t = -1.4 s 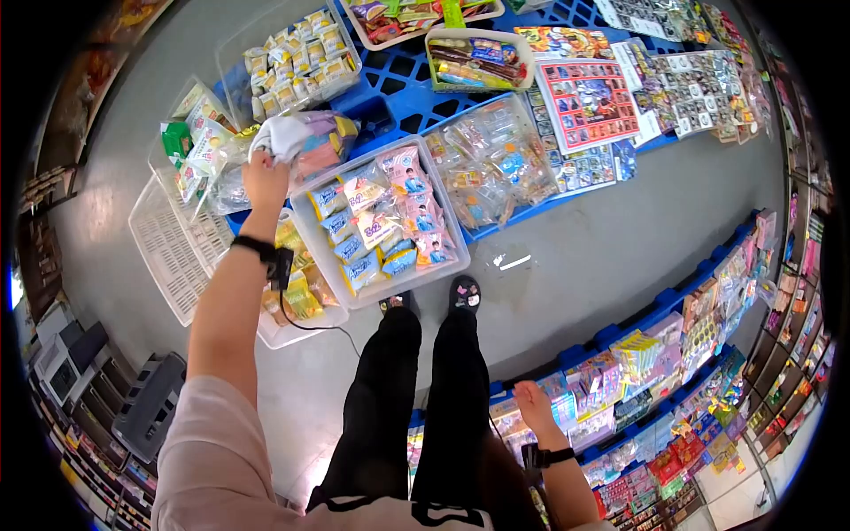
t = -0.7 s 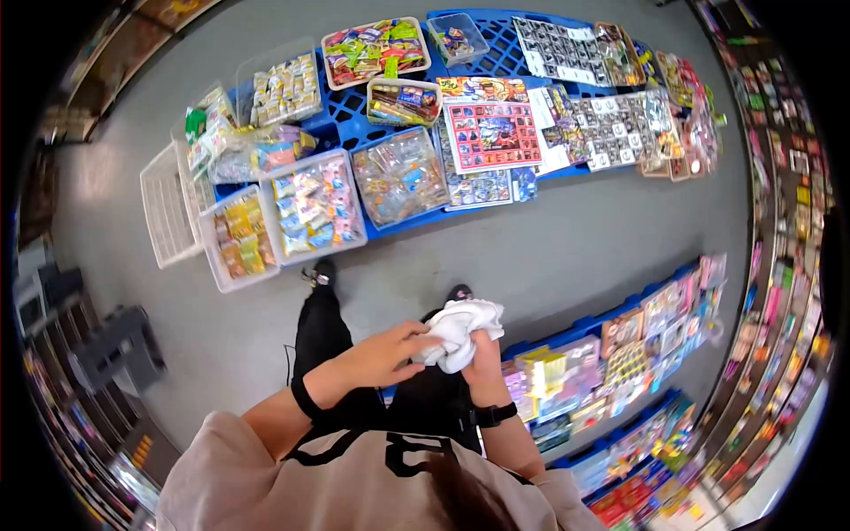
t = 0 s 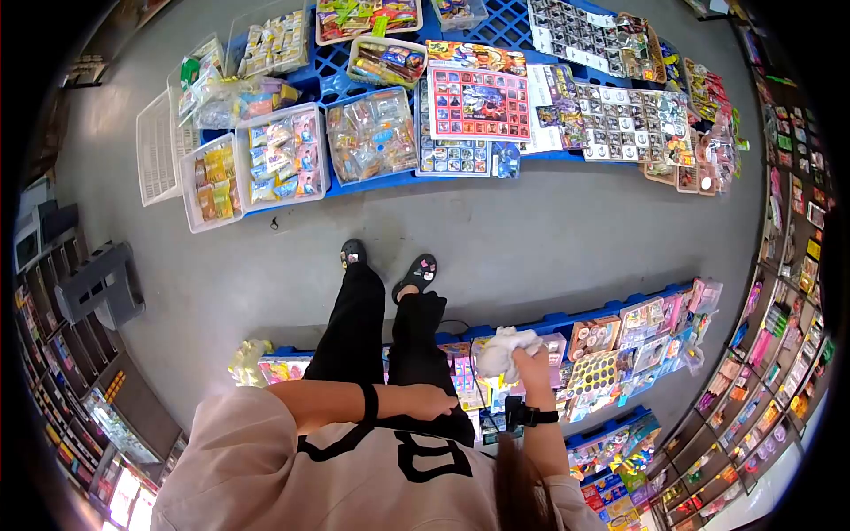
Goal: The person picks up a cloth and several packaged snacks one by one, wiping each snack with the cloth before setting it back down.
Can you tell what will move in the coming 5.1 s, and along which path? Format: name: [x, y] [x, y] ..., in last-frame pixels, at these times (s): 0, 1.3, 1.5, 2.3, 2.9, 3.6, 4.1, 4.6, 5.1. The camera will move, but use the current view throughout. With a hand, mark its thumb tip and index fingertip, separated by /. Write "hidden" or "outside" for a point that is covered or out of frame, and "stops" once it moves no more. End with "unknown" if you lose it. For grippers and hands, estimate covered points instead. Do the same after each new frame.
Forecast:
white cloth: [505, 352] [559, 189] [563, 170] [488, 109] [451, 109] [458, 113] [463, 110] [465, 127] [460, 118]
small clear snack packet with yellow label: hidden [372, 170] [372, 170] [372, 169] [447, 91] [444, 102] [449, 113] [452, 119] [451, 119]
left hand: [447, 412]/[445, 406] [438, 385]/[447, 387] [400, 250]/[404, 250] [368, 172]/[359, 168] [440, 107]/[438, 94] [432, 110]/[438, 100] [435, 110]/[449, 102] [434, 108]/[437, 106] [443, 114]/[453, 107]
right hand: [516, 344]/[515, 337] [606, 288]/[594, 290] [569, 167]/[559, 161] [497, 103]/[496, 88] [445, 125]/[446, 104] [443, 132]/[435, 117] [461, 117]/[459, 99] [464, 122]/[466, 113] [455, 120]/[457, 106]

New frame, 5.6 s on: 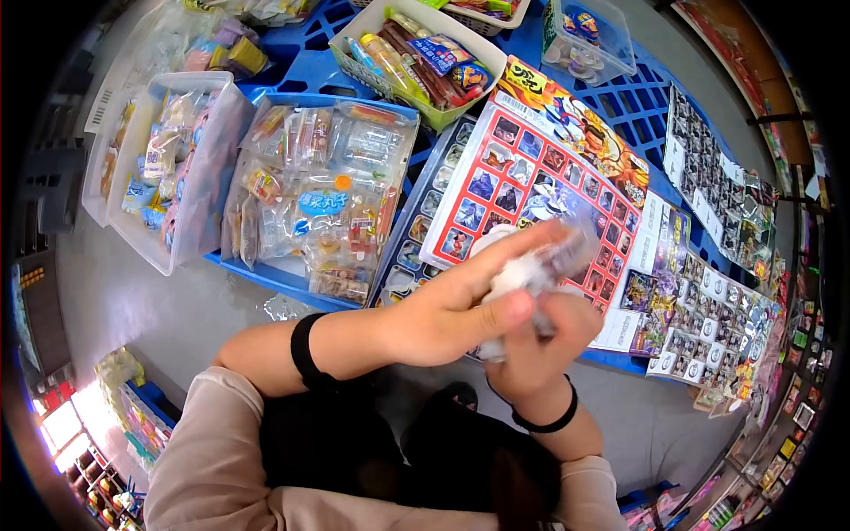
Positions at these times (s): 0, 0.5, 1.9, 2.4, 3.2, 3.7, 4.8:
white cloth: [525, 285] [651, 330] [548, 275] [549, 299] [600, 279] [526, 261] [517, 257]
small clear snack packet with yellow label: [563, 255] [549, 244] hidden [504, 224] stops
clear snack pack with blue label: [320, 207] [320, 207] [504, 257] [517, 304] [520, 294] [472, 307] [474, 295]
left hand: [532, 306]/[556, 227] [497, 278]/[537, 244] [485, 259]/[520, 232] [494, 314]/[527, 256] [502, 356]/[542, 270] [464, 216]/[515, 226] [458, 207]/[516, 215]
right hand: [510, 303]/[538, 274] [712, 360]/[722, 343] [541, 300]/[571, 246] [535, 315]/[548, 264] [563, 282]/[622, 241] [506, 290]/[523, 244] [505, 280]/[500, 244]

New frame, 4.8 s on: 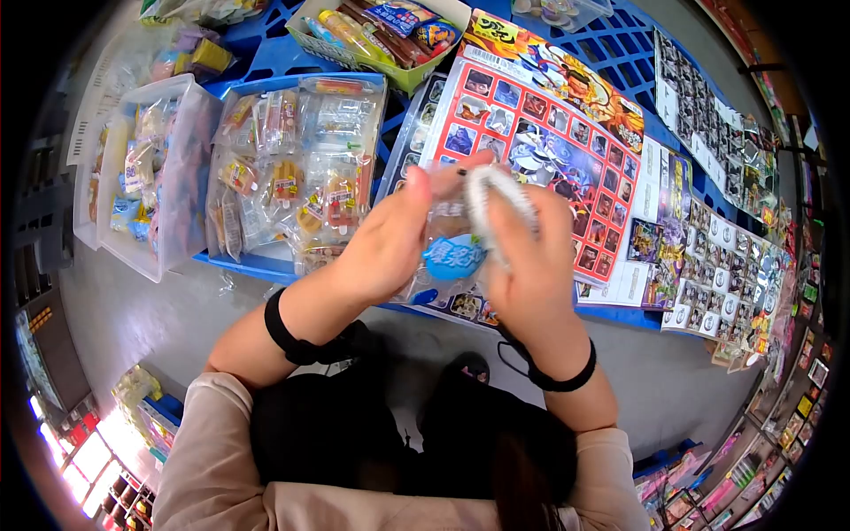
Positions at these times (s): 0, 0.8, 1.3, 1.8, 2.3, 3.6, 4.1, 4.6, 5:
white cloth: [497, 206] [491, 234] [516, 236] [487, 220] [463, 235] [469, 243] [515, 210] [476, 228] [487, 179]
clear snack pack with blue label: [452, 252] [419, 191] [426, 199] [439, 234] [428, 242] [474, 204] [471, 247] [437, 191] [426, 210]
left hand: [418, 156]/[492, 160] [352, 106]/[431, 101] [423, 214]/[439, 110] [446, 257]/[477, 151] [443, 261]/[488, 170] [471, 243]/[483, 183] [461, 281]/[487, 209] [398, 152]/[472, 155] [386, 156]/[456, 160]
right hand: [488, 234]/[474, 192] [465, 288]/[452, 274] [552, 250]/[546, 223] [484, 247]/[465, 214] [466, 260]/[441, 240] [433, 275]/[415, 247] [500, 236]/[488, 199] [437, 262]/[435, 237] [470, 214]/[466, 173]

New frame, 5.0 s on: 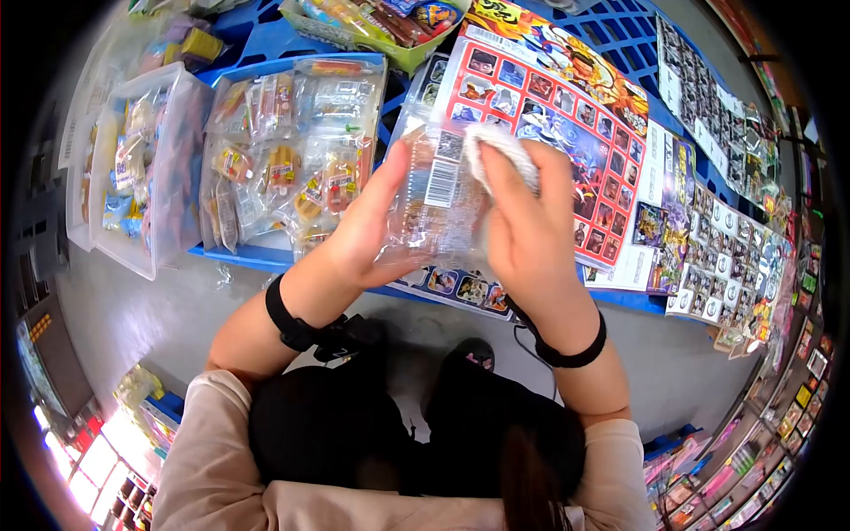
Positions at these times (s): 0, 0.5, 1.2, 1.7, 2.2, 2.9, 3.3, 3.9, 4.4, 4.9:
white cloth: [502, 159] [507, 217] [587, 267] [600, 277] [589, 277] [586, 270] [520, 221] [520, 219] [522, 260] [528, 244]
clear snack pack with blue label: [436, 192] [409, 165] [495, 172] [471, 146] stops
small clear snack packet with yellow label: [341, 179] [341, 179] [341, 179] [341, 179] [341, 179] [403, 177] [476, 203] [454, 248] [467, 251] [441, 256]
left hand: [393, 135]/[466, 139] [359, 123]/[436, 136] [516, 205]/[521, 120] [329, 188]/[306, 171] [333, 189]/[318, 173] [390, 180]/[400, 147] [463, 244]/[485, 181] [466, 244]/[479, 190] [474, 244]/[488, 200] [455, 197]/[473, 202]
right hand: [483, 196]/[480, 152] [417, 265]/[410, 240] [652, 296]/[673, 278] [674, 323]/[698, 302] [655, 322]/[680, 304] [582, 294]/[633, 264] [481, 239]/[483, 206] [487, 243]/[475, 210] [510, 229]/[501, 208] [539, 224]/[556, 202]

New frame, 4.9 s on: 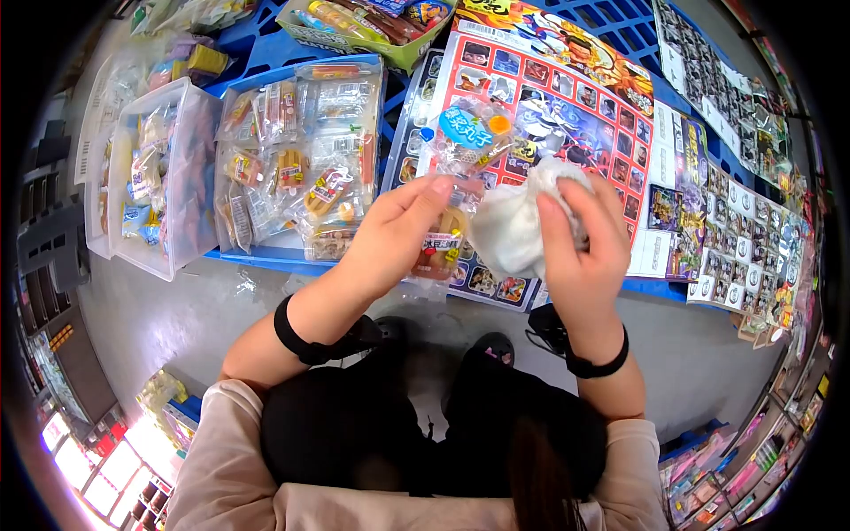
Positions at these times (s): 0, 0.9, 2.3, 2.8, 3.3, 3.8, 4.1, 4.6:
white cloth: [525, 223] [519, 206] [518, 210] [506, 219] [513, 210] [532, 195] [536, 195] [540, 200]
small clear snack packet with yellow label: [440, 242] [453, 197] [434, 174] [415, 179] [423, 182] [458, 211] [466, 211] [457, 232]
left hand: [449, 181]/[471, 187] [435, 143]/[481, 145] [425, 135]/[469, 133] [369, 122]/[435, 114] [380, 125]/[435, 109] [455, 152]/[495, 157] [461, 172]/[495, 167] [445, 173]/[500, 198]
right hand: [534, 202]/[549, 178] [459, 243]/[444, 223] [453, 242]/[455, 212] [457, 269]/[452, 257] [456, 243]/[451, 228] [477, 203]/[478, 185] [477, 206]/[480, 186] [470, 233]/[455, 198]

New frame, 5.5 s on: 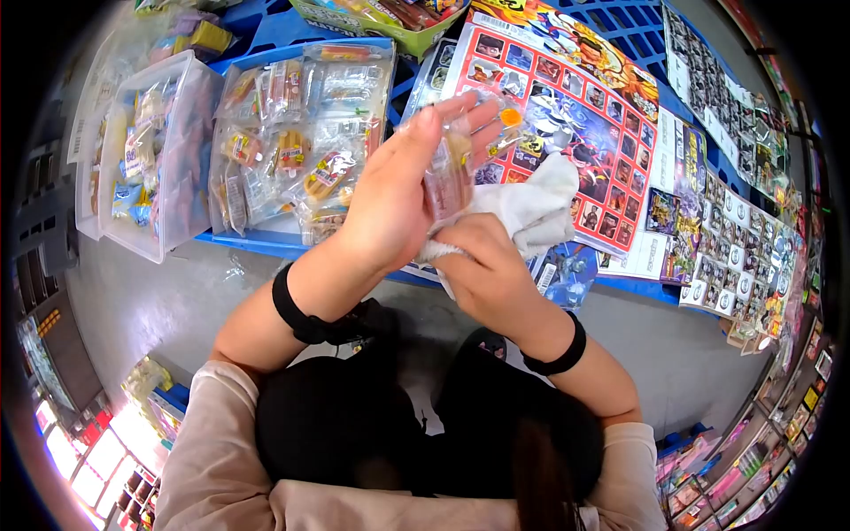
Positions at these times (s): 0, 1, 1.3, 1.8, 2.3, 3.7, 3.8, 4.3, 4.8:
white cloth: [521, 210] [487, 229] [484, 230] [518, 197] [531, 196] [508, 212] [508, 214] [513, 213] [481, 229]
small clear snack packet with yellow label: [449, 173] [495, 165] [495, 165] [495, 165] [495, 165] [495, 165] [495, 165] [495, 165] hidden
small clear snack packet with yellow label: [373, 137] [368, 147] [404, 138] [476, 180] [461, 184] [426, 168] [429, 165] [419, 166] [467, 148]
left hand: [426, 99]/[471, 92] [371, 160]/[347, 147] [368, 163]/[370, 148] [457, 193]/[489, 138] [452, 170]/[493, 143] [380, 105]/[431, 87] [383, 108]/[429, 91] [366, 103]/[412, 79] [417, 117]/[440, 89]
right hand: [451, 263]/[436, 255] [468, 314]/[446, 311] [502, 251]/[500, 233] [477, 222]/[484, 186] [468, 221]/[459, 180] [429, 263]/[409, 242] [433, 259]/[414, 238] [454, 244]/[440, 227] [495, 214]/[502, 201]

